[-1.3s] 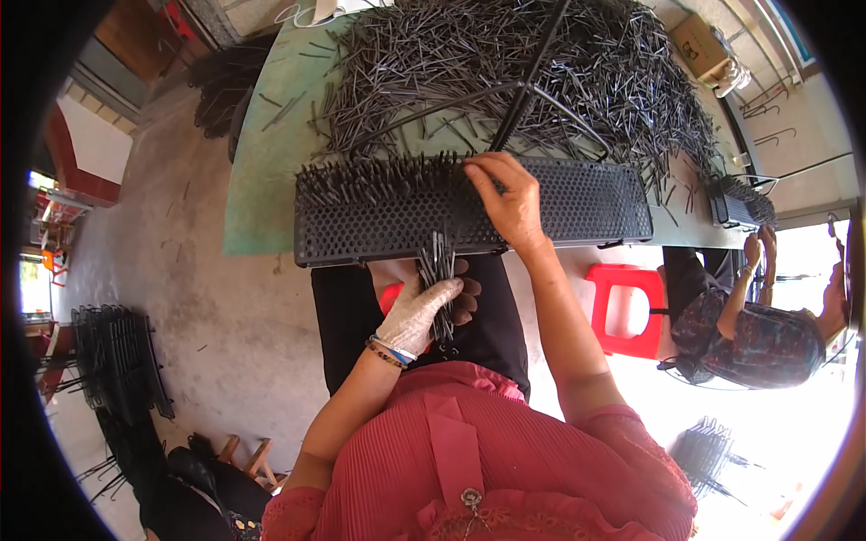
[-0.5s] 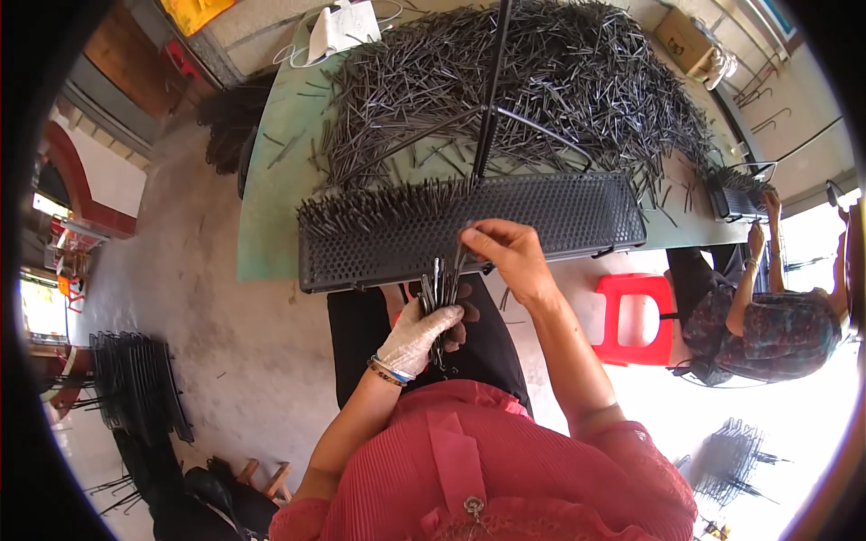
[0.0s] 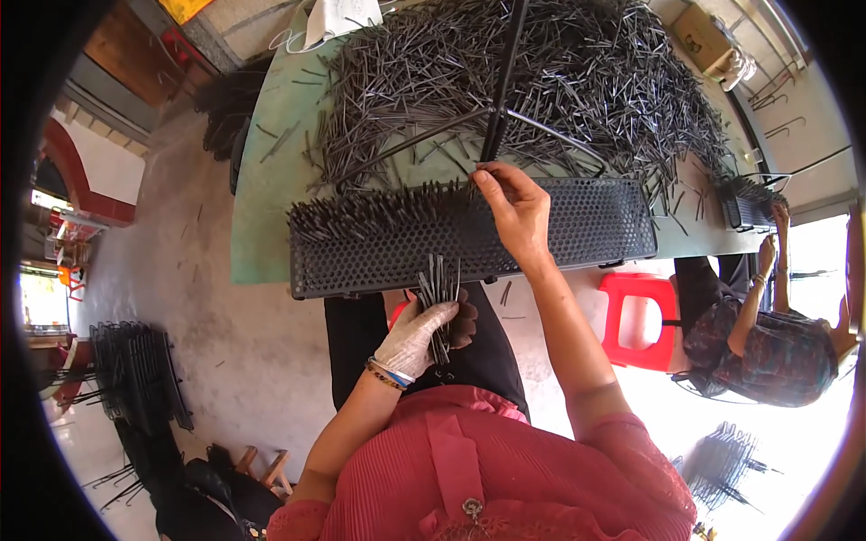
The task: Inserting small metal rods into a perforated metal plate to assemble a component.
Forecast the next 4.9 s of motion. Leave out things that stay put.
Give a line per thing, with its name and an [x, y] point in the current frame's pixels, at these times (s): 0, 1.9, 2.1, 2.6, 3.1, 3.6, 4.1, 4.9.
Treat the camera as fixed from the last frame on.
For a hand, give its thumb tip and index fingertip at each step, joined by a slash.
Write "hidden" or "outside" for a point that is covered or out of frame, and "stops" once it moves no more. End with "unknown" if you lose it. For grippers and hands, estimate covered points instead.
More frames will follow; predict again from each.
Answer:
thin dark metal rod: hidden [468, 285] [469, 280] [458, 277] [471, 181] hidden hidden hidden
right hand: [480, 179]/[479, 172] [453, 200]/[455, 188] [447, 194]/[454, 187] [461, 253]/[463, 244] [479, 180]/[484, 160] [453, 195]/[455, 181] [469, 267]/[471, 264] [479, 177]/[484, 159]

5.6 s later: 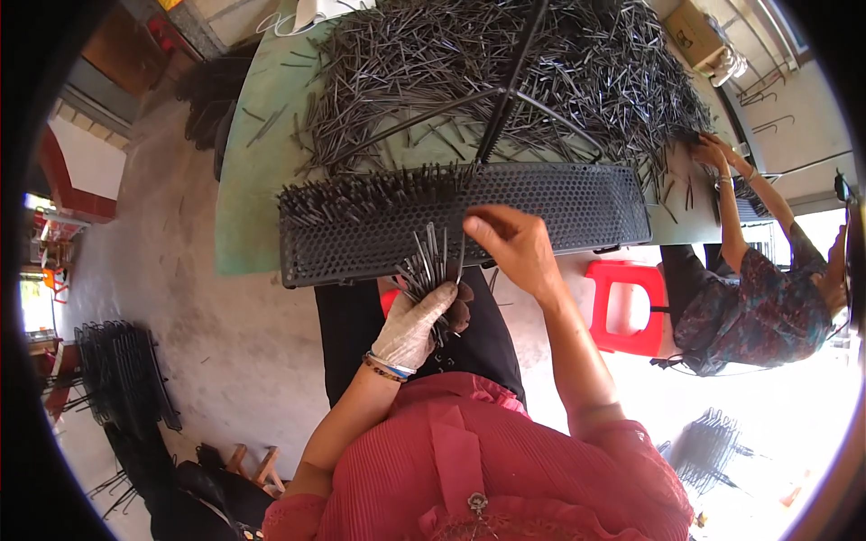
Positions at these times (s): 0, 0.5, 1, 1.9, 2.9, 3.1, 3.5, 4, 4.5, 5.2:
bundle of thin dark metal rods: [433, 276] [411, 283] [407, 286] [404, 286] [408, 287] [412, 287] stops
thin dark metal rod: [461, 254] [424, 177] hidden hidden hidden hidden hidden hidden hidden hidden
thin dark metal rod: hidden hidden hidden [436, 209] [406, 181] hidden hidden hidden hidden hidden
thin dark metal rod: hidden hidden hidden hidden hidden hidden hidden [438, 247] [434, 260] [430, 177]
left hand: [450, 288]/[454, 279] [423, 286]/[436, 286] [419, 290]/[430, 287] [419, 288]/[430, 281] [422, 291]/[434, 284] [423, 291]/[435, 287] [424, 294]/[438, 289] [433, 296]/[444, 287] [442, 300]/[452, 290] [433, 293]/[442, 288]
right hand: [470, 224]/[473, 215] [429, 184]/[434, 167] [394, 194]/[394, 181] [440, 181]/[441, 175] [411, 192]/[415, 173] [410, 198]/[406, 179] [417, 195]/[408, 176] [422, 247]/[422, 244] [436, 233]/[432, 233] [435, 184]/[439, 173]

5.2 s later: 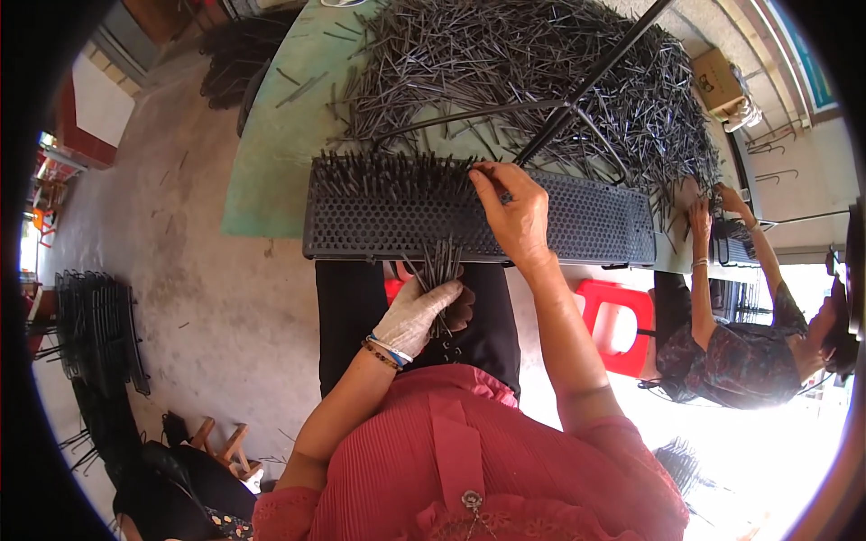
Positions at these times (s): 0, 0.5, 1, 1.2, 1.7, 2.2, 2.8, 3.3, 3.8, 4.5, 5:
bundle of thin dark metal rods: [438, 276] [439, 276] [435, 277] [435, 277] [431, 277] [405, 280] [342, 286] [352, 285] [356, 288] [351, 280] [352, 278]
left hand: [455, 283]/[462, 280] [456, 283]/[462, 278] [452, 282]/[458, 280] [451, 281]/[456, 278] [445, 280]/[451, 280] [420, 287]/[432, 284] [354, 289]/[366, 279] [360, 286]/[373, 279] [366, 290]/[378, 280] [363, 280]/[378, 271] [361, 277]/[375, 273]
right hand: [477, 177]/[481, 167] [468, 185]/[471, 170] [479, 178]/[483, 160] [472, 185]/[472, 165] [472, 179]/[475, 168] [416, 248]/[419, 241] [322, 167]/[327, 155] [323, 168]/[329, 157] [320, 189]/[317, 174] [352, 235]/[351, 230] [369, 157]/[366, 149]

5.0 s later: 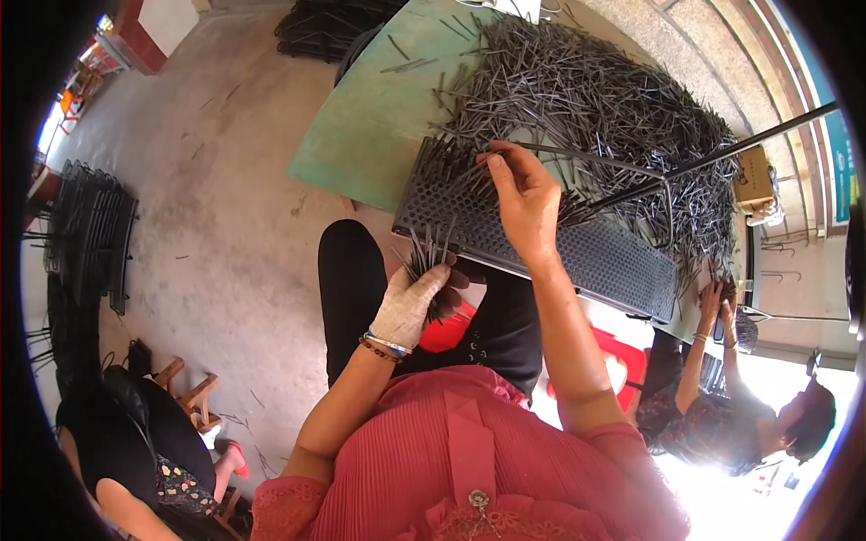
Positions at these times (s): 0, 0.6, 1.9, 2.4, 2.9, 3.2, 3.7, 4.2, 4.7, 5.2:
left hand: [442, 265]/[451, 265] [439, 266]/[450, 261] [441, 268]/[453, 263] [445, 263]/[454, 261] [442, 265]/[451, 264] [443, 266]/[452, 266] [442, 262]/[452, 262] [461, 265]/[472, 272] [455, 264]/[466, 270] [454, 270]/[465, 271]
right hand: [495, 159]/[489, 150] [471, 168]/[470, 152] [463, 176]/[463, 156] [493, 184]/[488, 185] [481, 170]/[485, 164] [469, 180]/[478, 162] [471, 182]/[476, 156] [461, 230]/[458, 232] [501, 169]/[502, 162] [483, 181]/[487, 169]

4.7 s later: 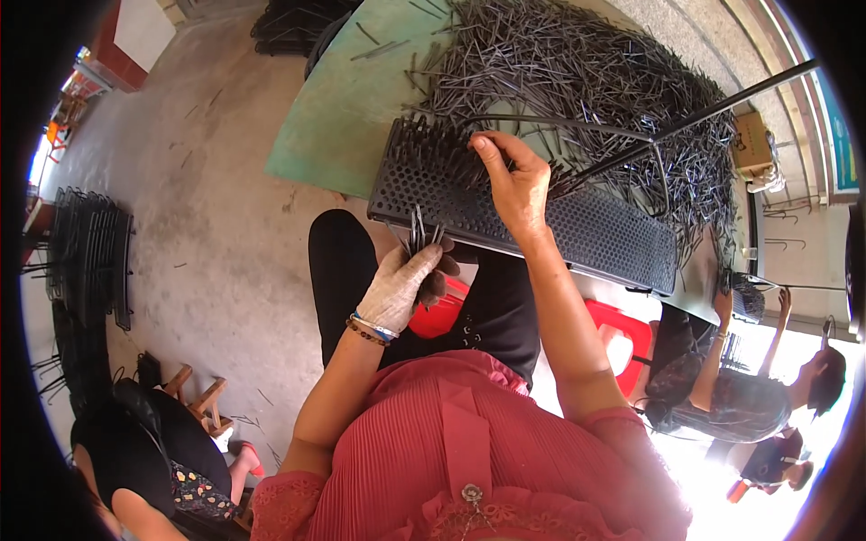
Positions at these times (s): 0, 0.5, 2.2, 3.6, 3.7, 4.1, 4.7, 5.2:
left hand: [436, 245]/[449, 251] [436, 251]/[449, 252] [439, 251]/[455, 256] [443, 254]/[455, 254] stops
right hand: [477, 143]/[478, 136] [459, 157]/[462, 145] [504, 157]/[504, 146] [488, 165]/[491, 153] [484, 167]/[488, 154] stops

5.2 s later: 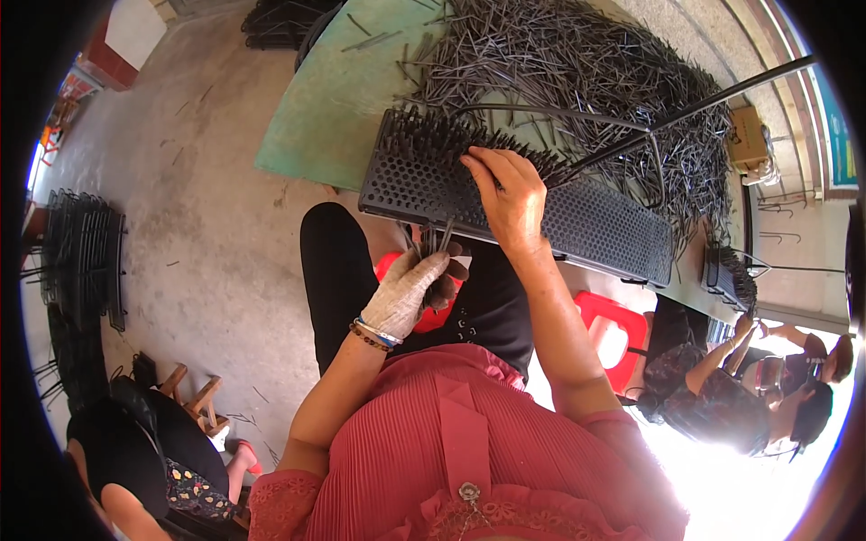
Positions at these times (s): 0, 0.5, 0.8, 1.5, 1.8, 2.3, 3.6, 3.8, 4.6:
bundle of thin dark metal rods: [428, 249] [431, 248] [433, 248] [451, 243] [455, 248] [461, 255] [455, 251] [458, 252] [476, 251]
thin dark metal rod: hidden [447, 235] [452, 236] [502, 208] [491, 145] [487, 145] hidden hidden hidden
left hand: [440, 251]/[455, 253] [441, 251]/[457, 252] [445, 250]/[462, 254] [468, 251]/[477, 254] [471, 254]/[481, 256] [479, 259]/[488, 262] [465, 254]/[479, 252] [467, 255]/[481, 253] [485, 247]/[497, 252]
right hand: [471, 163]/[477, 151] [464, 163]/[467, 151] [464, 214]/[462, 207] [529, 186]/[518, 178] [501, 150]/[500, 139] [496, 152]/[496, 138] [484, 165]/[487, 140] [481, 170]/[481, 147] [524, 161]/[522, 152]

